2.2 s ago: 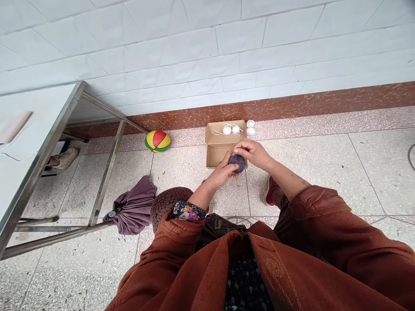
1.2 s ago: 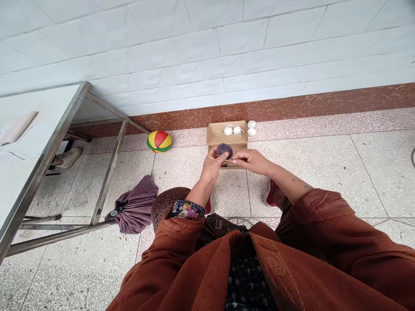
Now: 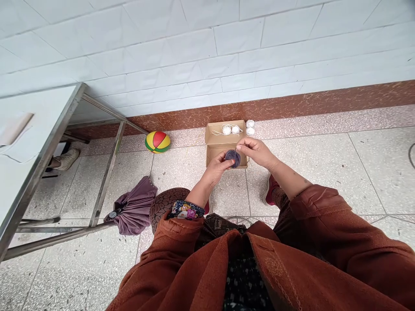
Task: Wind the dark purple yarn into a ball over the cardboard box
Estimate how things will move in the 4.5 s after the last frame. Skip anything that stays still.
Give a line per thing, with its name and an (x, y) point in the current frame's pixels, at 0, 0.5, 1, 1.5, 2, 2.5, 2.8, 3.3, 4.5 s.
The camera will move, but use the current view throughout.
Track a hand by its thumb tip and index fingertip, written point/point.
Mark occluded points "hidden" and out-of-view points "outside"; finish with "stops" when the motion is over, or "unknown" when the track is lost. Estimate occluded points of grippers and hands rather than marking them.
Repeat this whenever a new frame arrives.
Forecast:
large dark purple yarn ball: (232, 158) (227, 153) (240, 163) (228, 153) (235, 160) (225, 152) (224, 152) (234, 157) (224, 155)
left hand: (236, 161)/(234, 152) (229, 154)/(226, 150) (240, 165)/(237, 148) (229, 155)/(226, 148) (239, 162)/(237, 154) (226, 153)/(223, 147) (228, 153)/(223, 148) (233, 159)/(232, 149) (226, 155)/(220, 144)
right hand: (236, 147)/(237, 152) (232, 158)/(236, 162) (235, 147)/(238, 151) (234, 156)/(237, 160) (235, 149)/(236, 152) (232, 159)/(231, 162) (231, 158)/(232, 161) (235, 152)/(234, 157) (232, 163)/(235, 166)

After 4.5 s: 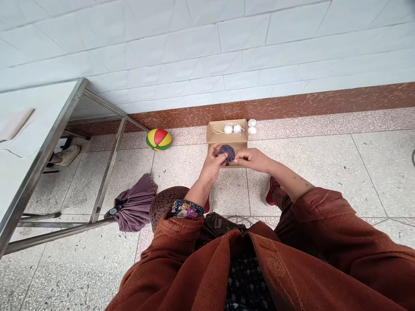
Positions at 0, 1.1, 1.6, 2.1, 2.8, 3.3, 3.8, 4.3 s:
large dark purple yarn ball: (226, 154) (241, 167) (228, 157) (236, 158) (238, 141) (238, 148) (238, 146) (245, 145)
left hand: (228, 154)/(222, 144) (241, 171)/(241, 149) (232, 158)/(225, 145) (235, 162)/(233, 143) (240, 145)/(236, 131) (242, 146)/(242, 141) (237, 142)/(243, 140) (254, 146)/(249, 140)
right hand: (234, 162)/(237, 166) (234, 154)/(236, 158) (235, 159)/(238, 163) (235, 151)/(238, 155) (242, 117)/(244, 123) (251, 109)/(250, 119) (241, 137)/(243, 137) (248, 137)/(254, 139)

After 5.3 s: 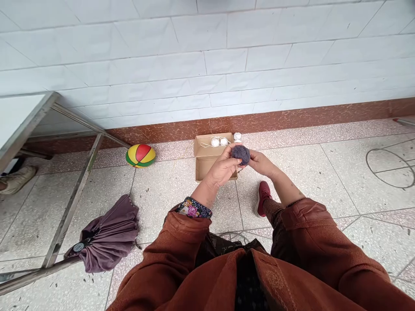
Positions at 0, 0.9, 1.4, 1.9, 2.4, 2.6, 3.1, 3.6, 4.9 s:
large dark purple yarn ball: (241, 155) (233, 153) (238, 157) (231, 154) (240, 161) (244, 164) (240, 159) (233, 155) (227, 153)
left hand: (242, 162)/(242, 146) (237, 158)/(234, 148) (247, 161)/(241, 155) (238, 162)/(234, 146) (241, 172)/(244, 155) (249, 170)/(249, 156) (244, 165)/(242, 147) (234, 160)/(231, 150) (232, 153)/(227, 147)
right hand: (240, 159)/(240, 161) (247, 142)/(246, 147) (251, 141)/(250, 149) (240, 161)/(242, 158) (243, 152)/(245, 156) (242, 151)/(245, 154) (238, 148)/(241, 153) (239, 152)/(244, 156) (232, 164)/(231, 168)

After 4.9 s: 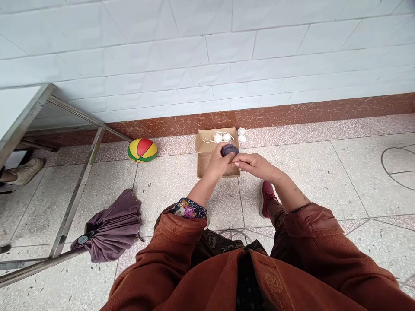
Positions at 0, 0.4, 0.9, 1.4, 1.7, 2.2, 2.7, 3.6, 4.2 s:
large dark purple yarn ball: (230, 152) (245, 158) (243, 158) (233, 157) (237, 156) (229, 155) (239, 159) (225, 153) (224, 152)
left hand: (235, 152)/(230, 145) (243, 162)/(243, 149) (240, 162)/(242, 151) (237, 162)/(232, 151) (237, 159)/(234, 150) (235, 157)/(231, 149) (238, 163)/(239, 147) (229, 154)/(225, 148) (227, 153)/(224, 146)
right hand: (235, 164)/(234, 169) (245, 145)/(246, 149) (239, 153)/(245, 156) (244, 151)/(245, 155) (238, 153)/(241, 157) (243, 155)/(241, 158) (241, 148)/(244, 153) (230, 164)/(232, 167) (227, 167)/(229, 171)

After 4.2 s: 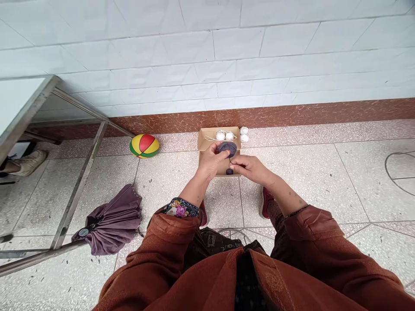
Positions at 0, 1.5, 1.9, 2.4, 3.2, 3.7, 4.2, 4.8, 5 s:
large dark purple yarn ball: (227, 150) (240, 157) (232, 155) (233, 151) (229, 152) (230, 150) (237, 154) (239, 161) (239, 157)
left hand: (230, 151)/(227, 144) (238, 158)/(240, 145) (236, 156)/(233, 150) (234, 152)/(231, 143) (233, 151)/(230, 145) (231, 148)/(229, 144) (234, 153)/(238, 142) (241, 159)/(241, 145) (237, 152)/(243, 145)
right hand: (230, 166)/(232, 170) (242, 150)/(242, 153) (238, 152)/(237, 156) (235, 161)/(237, 165) (232, 163)/(234, 166) (234, 162)/(237, 166) (240, 152)/(241, 155) (242, 146)/(242, 150) (242, 146)/(243, 150)

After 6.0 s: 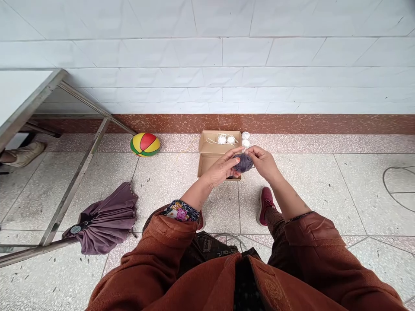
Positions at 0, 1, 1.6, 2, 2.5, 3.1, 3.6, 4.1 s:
large dark purple yarn ball: (243, 162) (243, 163) (233, 160) (243, 163) (230, 156) (229, 152) (234, 153) (239, 163)
left hand: (241, 159)/(245, 149) (241, 167)/(245, 150) (238, 165)/(236, 155) (240, 166)/(246, 148) (234, 159)/(232, 152) (231, 153)/(230, 147) (231, 154)/(234, 145) (237, 164)/(240, 150)
right hand: (245, 152)/(246, 157) (245, 151)/(246, 156) (243, 156)/(242, 158) (245, 150)/(247, 155) (237, 162)/(237, 164) (235, 163)/(238, 167) (238, 156)/(241, 161) (241, 153)/(242, 157)

